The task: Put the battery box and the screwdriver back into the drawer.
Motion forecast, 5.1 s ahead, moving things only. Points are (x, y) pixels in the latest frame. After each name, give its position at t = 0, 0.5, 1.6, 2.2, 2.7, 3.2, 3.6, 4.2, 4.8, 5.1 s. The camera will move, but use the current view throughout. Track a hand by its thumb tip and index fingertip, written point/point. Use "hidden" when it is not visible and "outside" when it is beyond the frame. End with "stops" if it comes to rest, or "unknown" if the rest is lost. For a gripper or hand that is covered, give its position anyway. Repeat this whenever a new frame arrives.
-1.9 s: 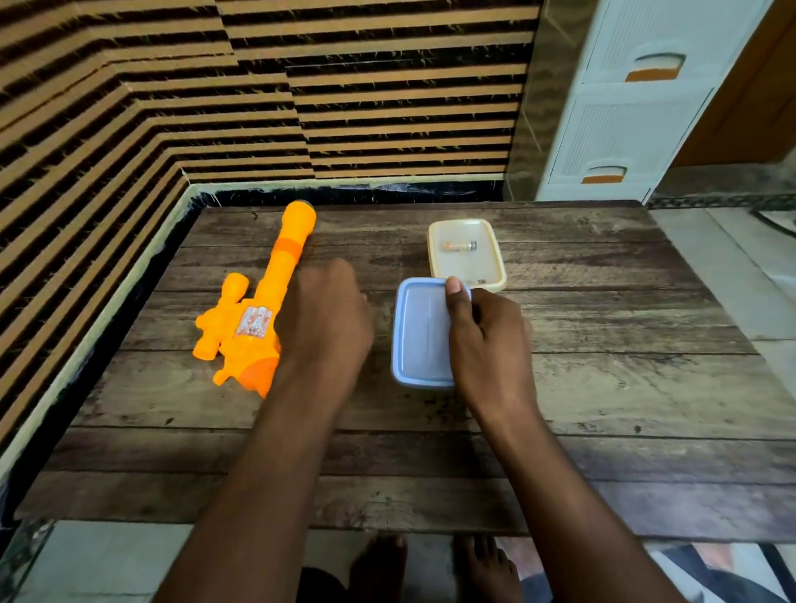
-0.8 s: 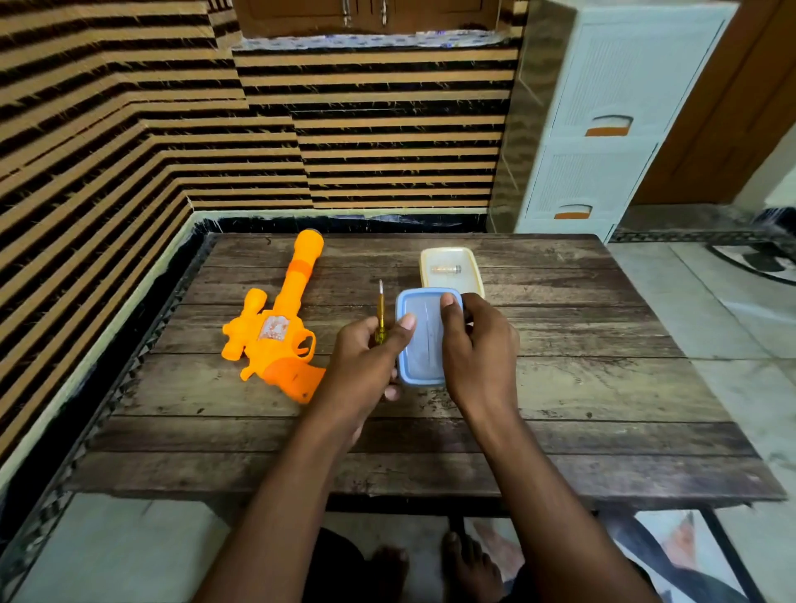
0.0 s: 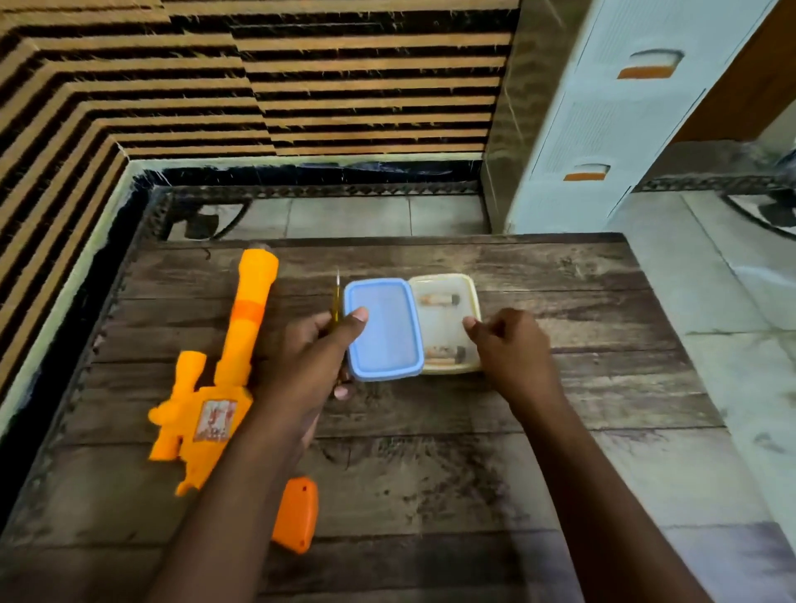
small blue plastic box: (383, 328) outside hidden hidden outside outside outside outside stops
cream plastic box with batteries: (445, 323) (695, 6) hidden hidden outside outside outside outside stops
yellow screwdriver: (337, 303) (231, 16) hidden outside outside outside outside outside outside outside
left hand: (363, 312)/(366, 332) outside unknown
right hand: (467, 313)/(480, 344) (784, 46)/(779, 106) unknown

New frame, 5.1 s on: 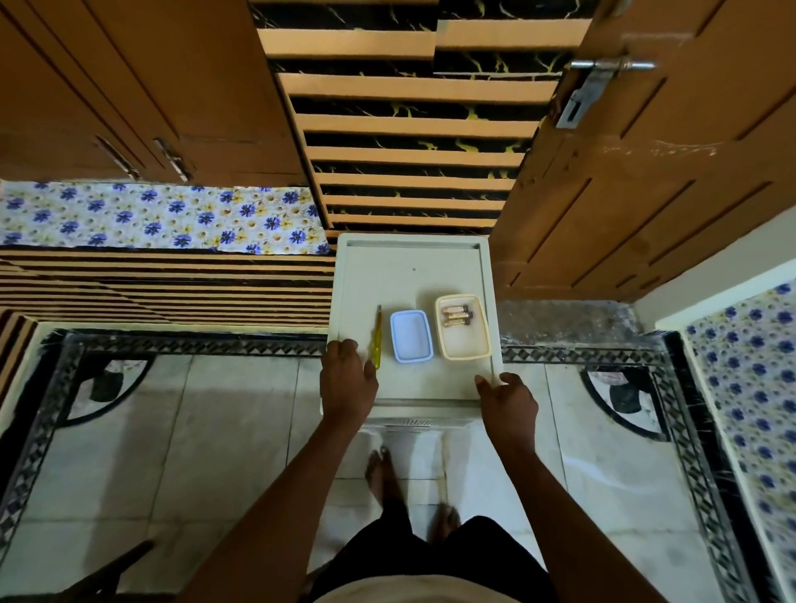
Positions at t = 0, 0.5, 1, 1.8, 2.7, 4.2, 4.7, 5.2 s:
small blue plastic box: (412, 336) (412, 336) (412, 336) (412, 336) (412, 336) (411, 473) (403, 418) (413, 408)
cream plastic box with batteries: (461, 327) (461, 327) (461, 327) (461, 327) (461, 327) (467, 476) (442, 422) (444, 410)
ribbed cabinet flap door with orange handle: (410, 424) (410, 424) (433, 418) (418, 472) (414, 428) stops
left hand: (371, 369)/(357, 353) (385, 415)/(360, 384) (382, 410)/(358, 378) (381, 412)/(359, 381) (389, 392)/(380, 374) (395, 478)/(394, 476) (389, 433)/(392, 427) (397, 405)/(399, 408)
right hand: (480, 377)/(492, 388) (454, 471)/(457, 460) (412, 457)/(409, 426) (438, 552)/(429, 533) (445, 410)/(457, 401) (488, 505)/(489, 499) (456, 436)/(461, 432) (455, 413)/(466, 427)

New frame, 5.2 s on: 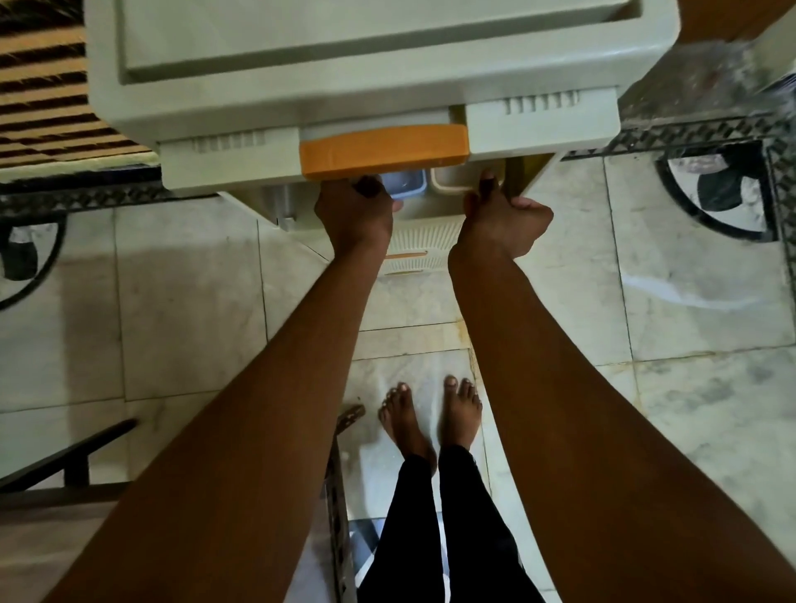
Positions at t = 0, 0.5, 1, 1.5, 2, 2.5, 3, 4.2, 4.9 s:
yellow screwdriver: outside outside outside (250, 40) (340, 255) hidden hidden hidden hidden
ribbed cabinet flap door with orange handle: (386, 143) (386, 143) (386, 143) (386, 143) (386, 143) (386, 143) (386, 145) (402, 278) (397, 189)
left hand: (373, 181)/(375, 182) (379, 218)/(378, 206) outside (230, 91)/(204, 51) (341, 271)/(341, 260) (338, 197)/(337, 197) (320, 201)/(308, 189) (226, 410)/(239, 401) (347, 238)/(307, 232)
right hand: (485, 179)/(509, 201) (491, 224)/(499, 230) (472, 20)/(463, 1) (465, 23)/(448, 9) (443, 35)/(449, 9) (440, 37)/(447, 8) (496, 122)/(500, 88) (624, 343)/(585, 386) (461, 214)/(489, 240)

